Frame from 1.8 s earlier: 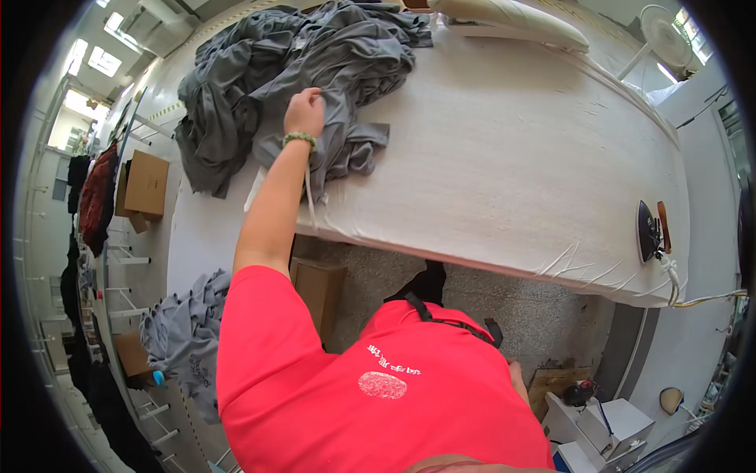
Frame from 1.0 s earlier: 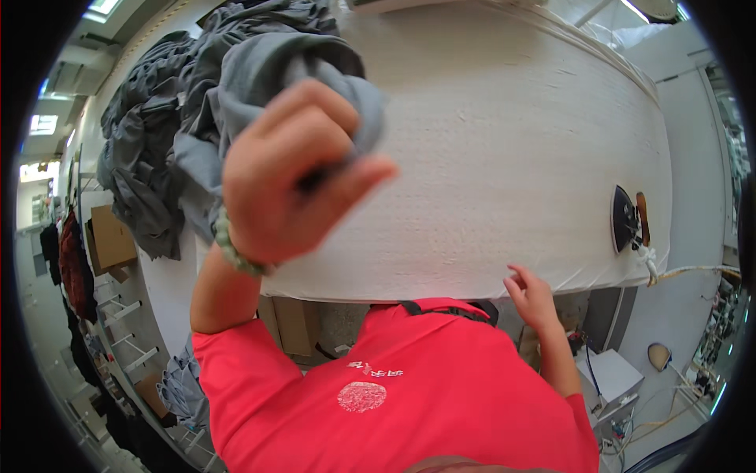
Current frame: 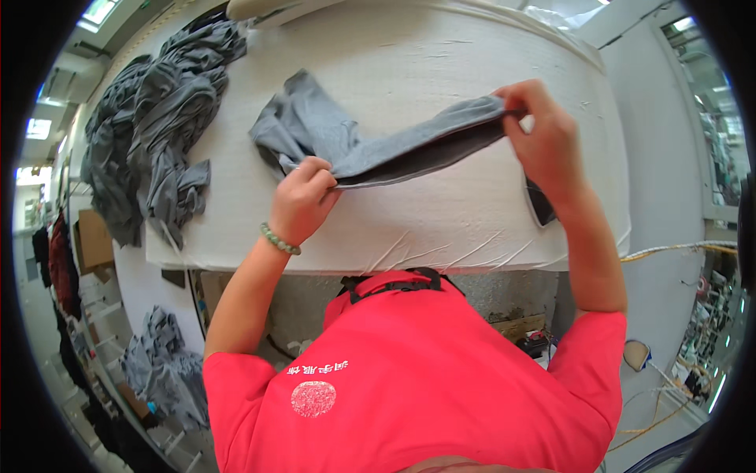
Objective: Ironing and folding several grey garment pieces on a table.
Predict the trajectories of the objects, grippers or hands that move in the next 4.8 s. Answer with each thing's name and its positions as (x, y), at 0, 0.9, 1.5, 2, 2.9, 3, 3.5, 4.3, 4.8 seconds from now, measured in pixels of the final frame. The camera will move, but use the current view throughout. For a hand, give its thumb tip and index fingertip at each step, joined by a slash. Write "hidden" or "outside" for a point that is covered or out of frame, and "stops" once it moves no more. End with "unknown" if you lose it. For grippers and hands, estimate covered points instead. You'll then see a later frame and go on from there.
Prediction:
grey hooded sweatshirt: (348, 144) (362, 139) (425, 163) (317, 167) (309, 96) (326, 123) (368, 199) stops
left hand: (336, 191)/(329, 187) (275, 152)/(264, 146) (346, 145)/(327, 137) (298, 165)/(280, 156) (262, 144)/(262, 133) (309, 173)/(310, 165) (391, 241)/(391, 238) (447, 197)/(448, 171) (438, 229)/(439, 197)
right hand: (514, 115)/(512, 100) (623, 198)/(634, 186) unknown

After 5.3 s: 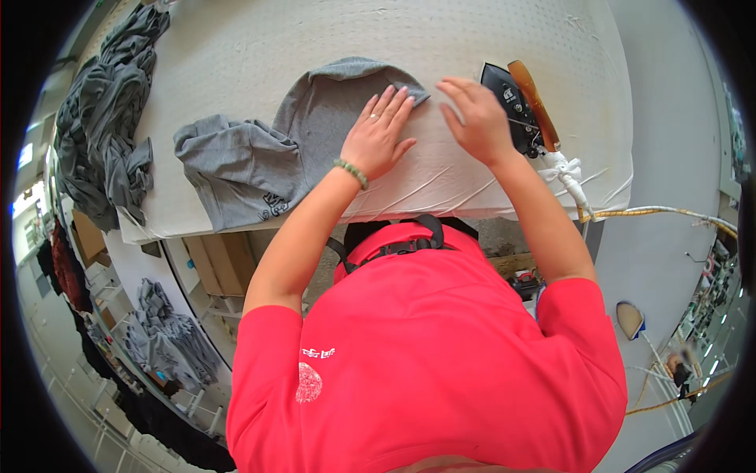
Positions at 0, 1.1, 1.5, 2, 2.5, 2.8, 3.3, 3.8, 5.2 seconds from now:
grey hooded sweatshirt: (289, 148) (276, 156) (276, 146) (300, 155) (289, 168) (301, 149) (283, 147) (251, 159) (106, 60)
black steam iron with wooden handle: (516, 109) (385, 134) (334, 167) (388, 107) (322, 115) (410, 119) (493, 137) (403, 127) (538, 114)
left hand: (413, 139)/(411, 98) (358, 204)/(341, 176) (255, 157)/(242, 139) (287, 112)/(280, 118) (282, 113)/(279, 117) (283, 118)/(277, 119) (415, 105)/(412, 97) (233, 193)/(236, 187) unknown
right hand: (444, 111)/(443, 84) (396, 124)/(400, 109) (344, 182)/(351, 154) (401, 98)/(423, 92) (341, 117)/(353, 99) (427, 113)/(449, 112) (509, 128)/(522, 136) (412, 122)/(427, 105) (473, 51)/(495, 17)

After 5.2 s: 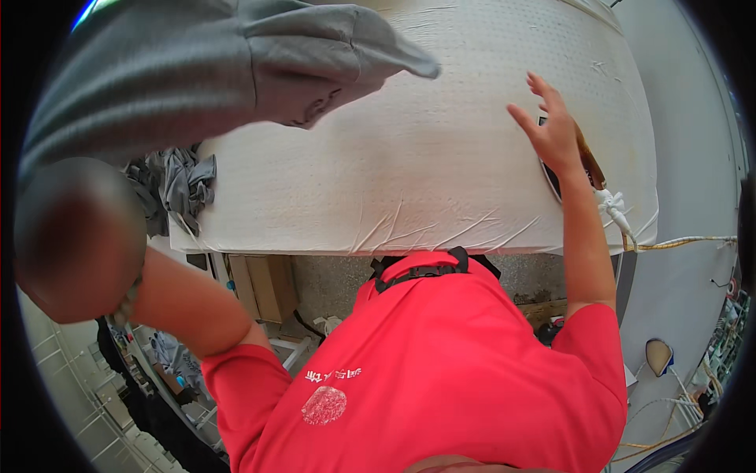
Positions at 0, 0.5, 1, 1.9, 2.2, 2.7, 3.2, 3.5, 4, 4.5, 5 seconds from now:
grey hooded sweatshirt: (224, 71) (371, 188) (337, 88) (355, 123) (361, 145) (321, 115) (342, 171) (330, 162) (331, 160) (345, 166) (353, 170)
right hand: (514, 106)/(530, 75) (521, 105)/(508, 96) (564, 110)/(546, 80) (475, 176)/(476, 179) (531, 191)/(533, 176) (475, 133)/(473, 109) (496, 185)/(492, 172) (484, 200)/(482, 189) (490, 195)/(487, 182) (490, 194)/(491, 178) (495, 192)/(498, 171)

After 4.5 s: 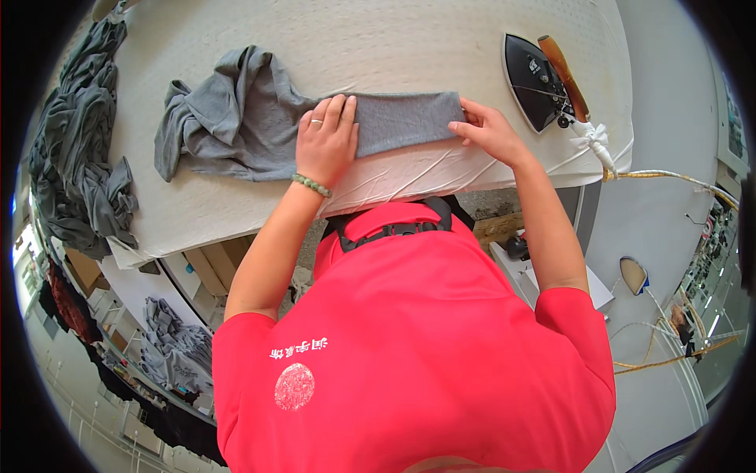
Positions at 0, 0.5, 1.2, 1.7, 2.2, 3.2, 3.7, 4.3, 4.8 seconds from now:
grey hooded sweatshirt: (266, 121) (276, 123) (271, 119) (271, 124) (268, 126) (273, 120) (273, 120) (277, 125) (377, 108)
black steam iron with wooden handle: (542, 82) (542, 82) (542, 82) (528, 90) (483, 115) (355, 99) (335, 141) (533, 90) (556, 74)
left hand: (355, 127)/(354, 99) (433, 134)/(439, 108) (445, 124)/(446, 96) (452, 127)/(454, 91) (437, 116)/(439, 77) (353, 175)/(337, 155) (297, 196)/(296, 189) (215, 150)/(218, 143) (269, 174)/(283, 157)
right hand: (451, 126)/(448, 105) (456, 123)/(456, 96) (455, 128)/(457, 119) (538, 82)/(550, 67) (489, 114)/(489, 98) (378, 92)/(372, 75) (370, 144)/(353, 128) (545, 80)/(552, 63) (515, 41)/(495, 40)

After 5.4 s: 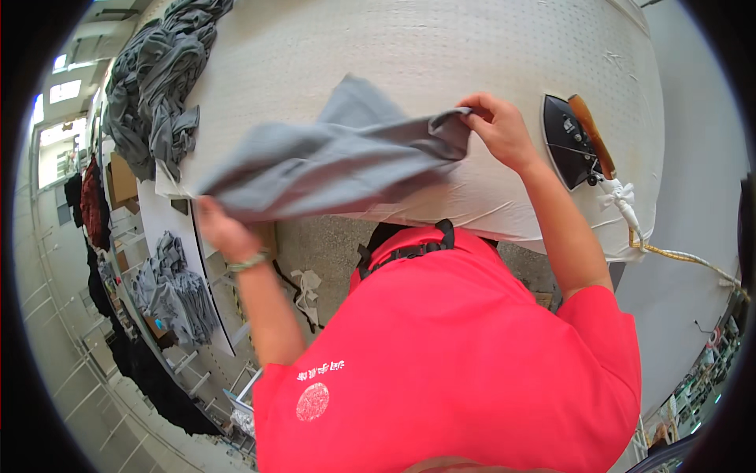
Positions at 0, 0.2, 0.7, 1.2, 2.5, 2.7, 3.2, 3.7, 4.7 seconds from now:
grey hooded sweatshirt: (337, 160) (238, 171) (320, 139) (314, 143) (314, 132) (315, 133) (317, 133) (317, 134) (315, 139)
left hand: (198, 197)/(210, 182) (87, 180)/(97, 160) (335, 94)/(334, 72) (331, 117)/(328, 113) (382, 175)/(395, 154) (385, 166)/(395, 143) (392, 166)/(398, 148) (445, 178)/(454, 157) (459, 182)/(469, 161)
right hand: (460, 118)/(455, 107) (448, 142)/(441, 130) (483, 167)/(486, 165) (452, 154)/(466, 143) (414, 174)/(411, 155) (416, 165)/(416, 146) (424, 167)/(427, 156) (489, 138)/(498, 134) (569, 100)/(578, 79)

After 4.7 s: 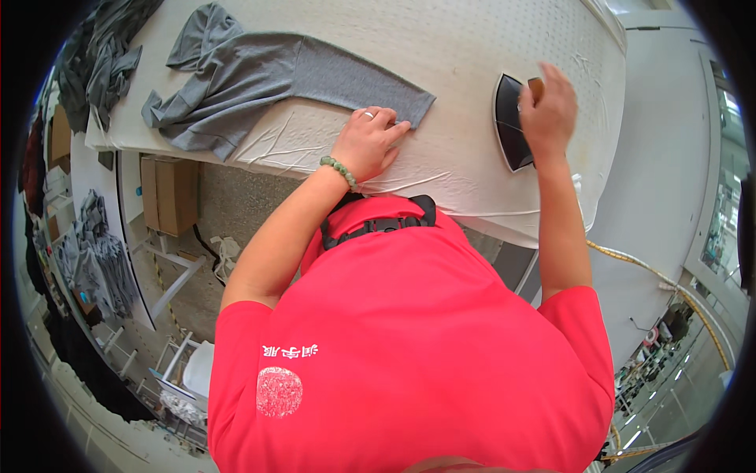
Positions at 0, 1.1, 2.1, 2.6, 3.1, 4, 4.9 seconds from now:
grey hooded sweatshirt: (248, 83) (244, 83) (258, 93) (233, 77) (324, 116) (349, 126) (329, 116)
black steam iron with wooden handle: (515, 121) (411, 130) (438, 81) (507, 94) stops
left hand: (394, 147)/(408, 125) (341, 121)/(341, 109) (200, 92)/(197, 87) (191, 54)/(187, 59) (256, 159)/(246, 163) (291, 205)/(290, 202) (227, 170)/(223, 169)
right hand: (528, 82)/(544, 63) (420, 128)/(438, 121) (449, 69)/(469, 75) (313, 43)/(324, 31) (452, 121)/(460, 121) (464, 142)/(469, 147) (378, 70)/(376, 66)

